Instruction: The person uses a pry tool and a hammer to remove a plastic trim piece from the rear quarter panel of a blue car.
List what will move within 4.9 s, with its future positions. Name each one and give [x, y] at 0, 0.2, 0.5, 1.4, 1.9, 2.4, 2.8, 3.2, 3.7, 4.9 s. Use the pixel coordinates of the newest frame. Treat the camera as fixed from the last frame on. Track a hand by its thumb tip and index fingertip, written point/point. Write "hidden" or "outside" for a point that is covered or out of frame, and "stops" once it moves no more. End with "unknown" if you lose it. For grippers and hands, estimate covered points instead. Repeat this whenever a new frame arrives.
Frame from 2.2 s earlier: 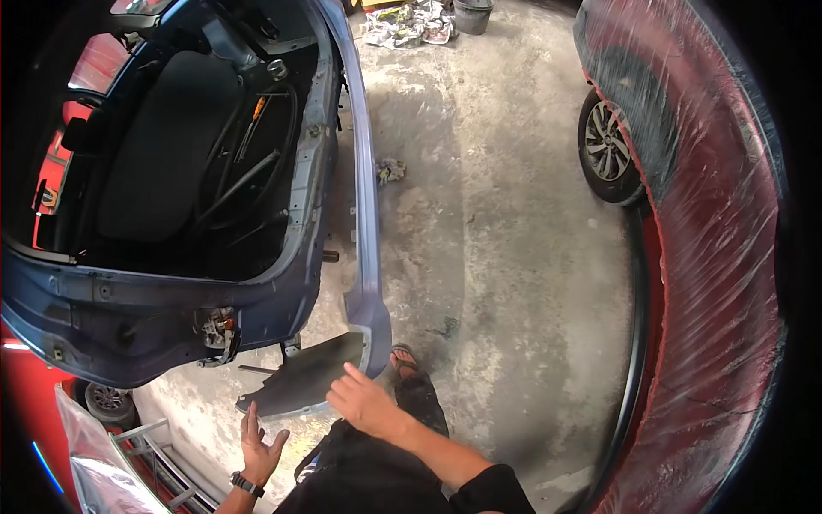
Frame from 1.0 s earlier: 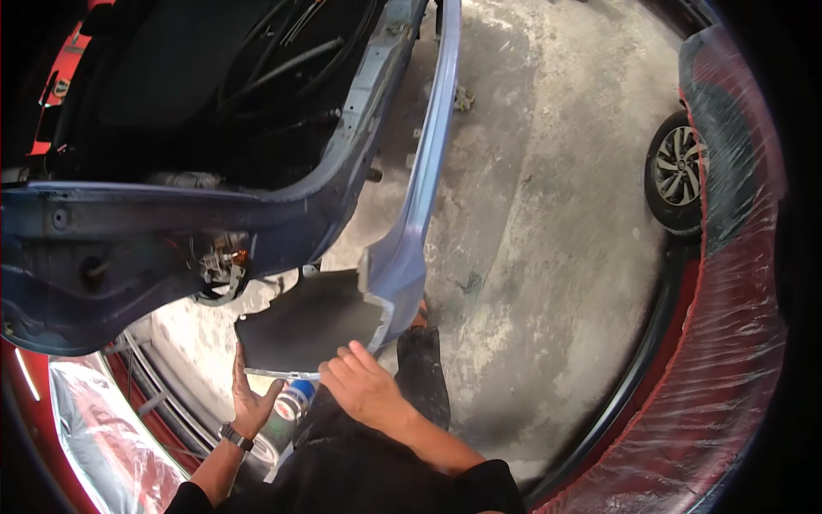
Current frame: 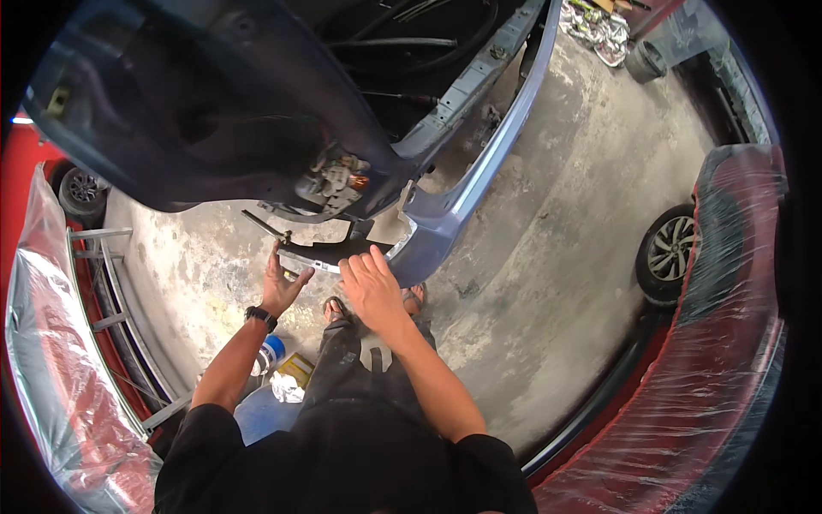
blue plastic rear bumper: [430, 238] [422, 231] [400, 238] [333, 253] [323, 249] [320, 242] [329, 229] [311, 223] stops
left hand: [311, 273]/[278, 241] [315, 265]/[284, 236] [325, 252]/[293, 224] [338, 236]/[298, 208] [314, 263]/[289, 229] [296, 252]/[280, 227] [289, 239]/[278, 217] [275, 224]/[271, 212] [250, 186]/[255, 176] [247, 166]/[253, 163]
right hand: [343, 285]/[345, 263] [335, 273]/[337, 252] [338, 261]/[340, 240] [302, 249]/[298, 227] [302, 246]/[313, 227] [300, 249]/[304, 223] [253, 258]/[246, 244] [244, 237]/[240, 229] [323, 263]/[307, 238] [260, 241]/[260, 235]

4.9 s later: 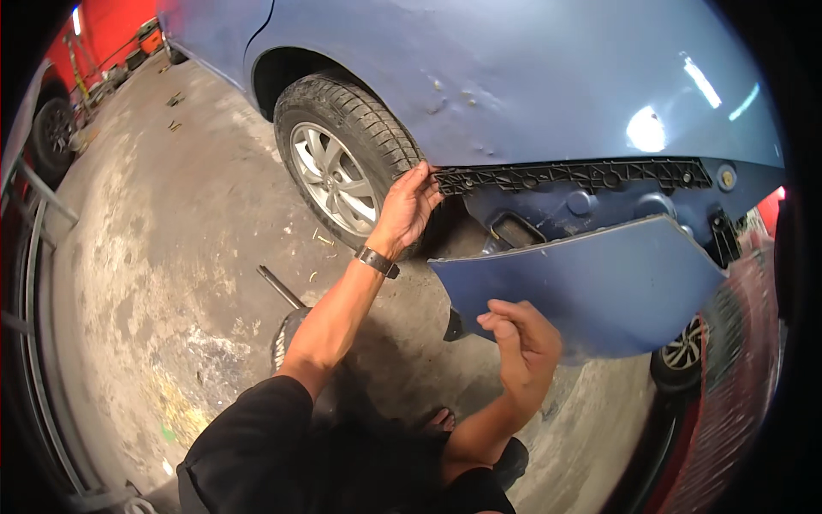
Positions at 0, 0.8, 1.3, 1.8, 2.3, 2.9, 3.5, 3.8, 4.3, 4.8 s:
left hand: [422, 164]/[437, 167] [432, 186]/[440, 170] [421, 166]/[437, 168] [437, 178]/[448, 172] [453, 180]/[453, 175] [379, 243]/[391, 237] [454, 184]/[459, 186] [448, 178]/[454, 180] [426, 165]/[428, 176] [416, 170]/[413, 162]
right hand: [499, 318]/[494, 305] [398, 288]/[388, 294] [404, 283]/[396, 291] [408, 296]/[401, 304] [394, 303]/[388, 310] [375, 383]/[378, 384] [398, 386]/[401, 392] [393, 378]/[399, 378] [354, 349]/[357, 351] [329, 363]/[329, 367]

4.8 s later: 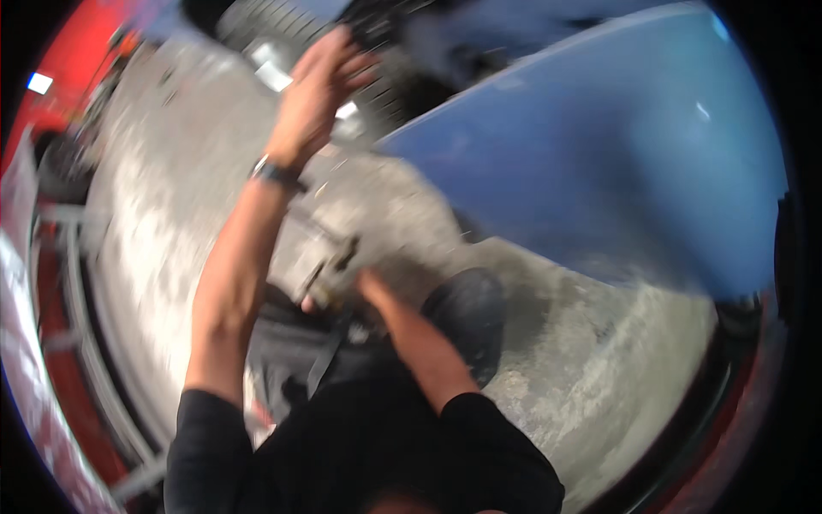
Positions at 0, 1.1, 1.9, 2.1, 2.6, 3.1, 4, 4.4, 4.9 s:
left hand: [333, 40]/[347, 35] [228, 310]/[223, 293] [467, 487]/[448, 428] [611, 430]/[549, 425] [743, 360]/[715, 348] [734, 190]/[723, 204] [597, 1]/outside outside outside/[647, 4]
right hand: [356, 280]/[358, 284] [428, 388]/[427, 387] outside outside [612, 504]/[593, 506] [690, 437]/[678, 441] [725, 401]/[715, 413] [721, 397]/[708, 409] [740, 329]/[736, 345]

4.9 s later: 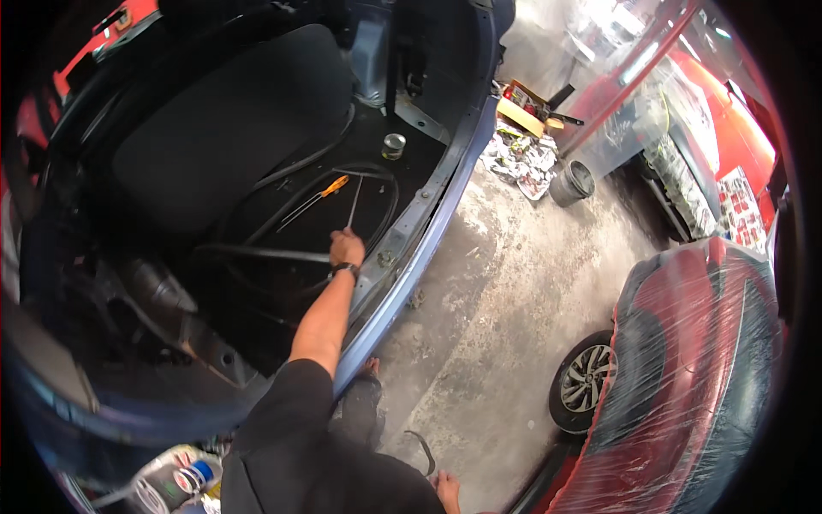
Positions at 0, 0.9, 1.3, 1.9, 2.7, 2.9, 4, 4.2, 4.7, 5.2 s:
metal T-handle socket wrench: [355, 203] [365, 513] [256, 509] [194, 453] [149, 445] [147, 434] [185, 408] [182, 406] [174, 403] [170, 398]
left hand: [347, 227]/[341, 238] outside/[327, 508] outside/[226, 512] [179, 466]/[176, 453] [111, 441]/[115, 444] [110, 441]/[114, 442] [169, 350]/[169, 345] [170, 350]/[169, 344] [171, 350]/[173, 344] [172, 347]/[178, 346]
right hand: [441, 471]/[435, 482] [391, 512]/[407, 486] [278, 511]/[282, 510] [207, 470]/[210, 474] [158, 465]/[157, 464] [152, 454]/[151, 451] [185, 437]/[179, 427] [180, 435]/[176, 425] [170, 429]/[168, 419] [165, 421]/[162, 410]

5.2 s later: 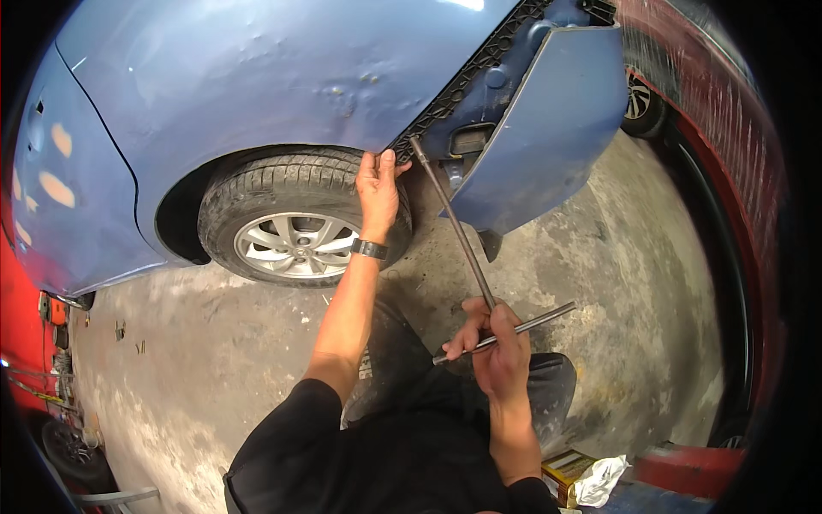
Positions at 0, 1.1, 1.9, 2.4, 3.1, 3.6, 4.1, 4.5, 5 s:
metal T-handle socket wrench: [462, 242] [445, 237] [456, 256] [458, 255] [442, 254] [444, 257] [445, 246] [456, 260] [535, 254]
left hand: [388, 150]/[393, 153] [399, 154]/[394, 142] [449, 230]/[469, 246] [441, 219]/[464, 231] [427, 209]/[449, 216] [423, 196]/[446, 201] [431, 198]/[450, 200] [432, 200]/[449, 211] [398, 136]/[409, 140]
right hand: [504, 307]/[466, 306] [460, 311]/[468, 287] [564, 340]/[524, 298] [489, 350]/[505, 301] [423, 368]/[455, 311] [496, 345]/[458, 329] [451, 335]/[462, 304] [470, 339]/[461, 328] [561, 325]/[533, 318]

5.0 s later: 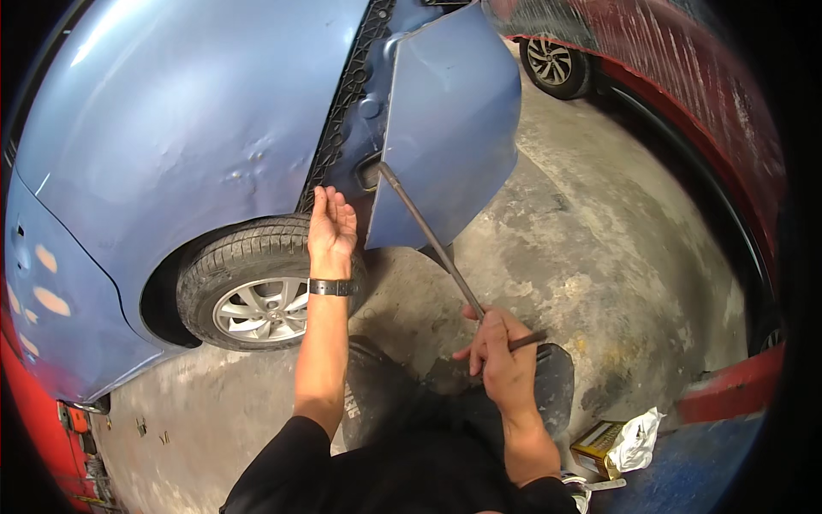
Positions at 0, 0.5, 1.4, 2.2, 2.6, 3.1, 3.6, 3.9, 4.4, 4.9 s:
metal T-handle socket wrench: [443, 254] [509, 86] [474, 36] [448, 36] [480, 45] [490, 27] [490, 23] [480, 27] [489, 16] [496, 13]
left hand: [314, 190]/[324, 190] [330, 186]/[341, 183] [456, 23]/[480, 33] [474, 26]/[493, 67] [479, 20]/[502, 45] [473, 7]/[494, 23] [459, 0]/[487, 18] [461, 2]/[489, 20] outside/[493, 12] outside/[488, 6]
right hand: [490, 313]/[466, 315] [559, 118]/[537, 137] [527, 42]/[500, 69] [540, 77]/[498, 39] [586, 30]/[576, 25] [601, 69]/[561, 91] [594, 118]/[563, 67] [573, 36]/[560, 1] [589, 65]/[581, 17] [592, 77]/[583, 40]

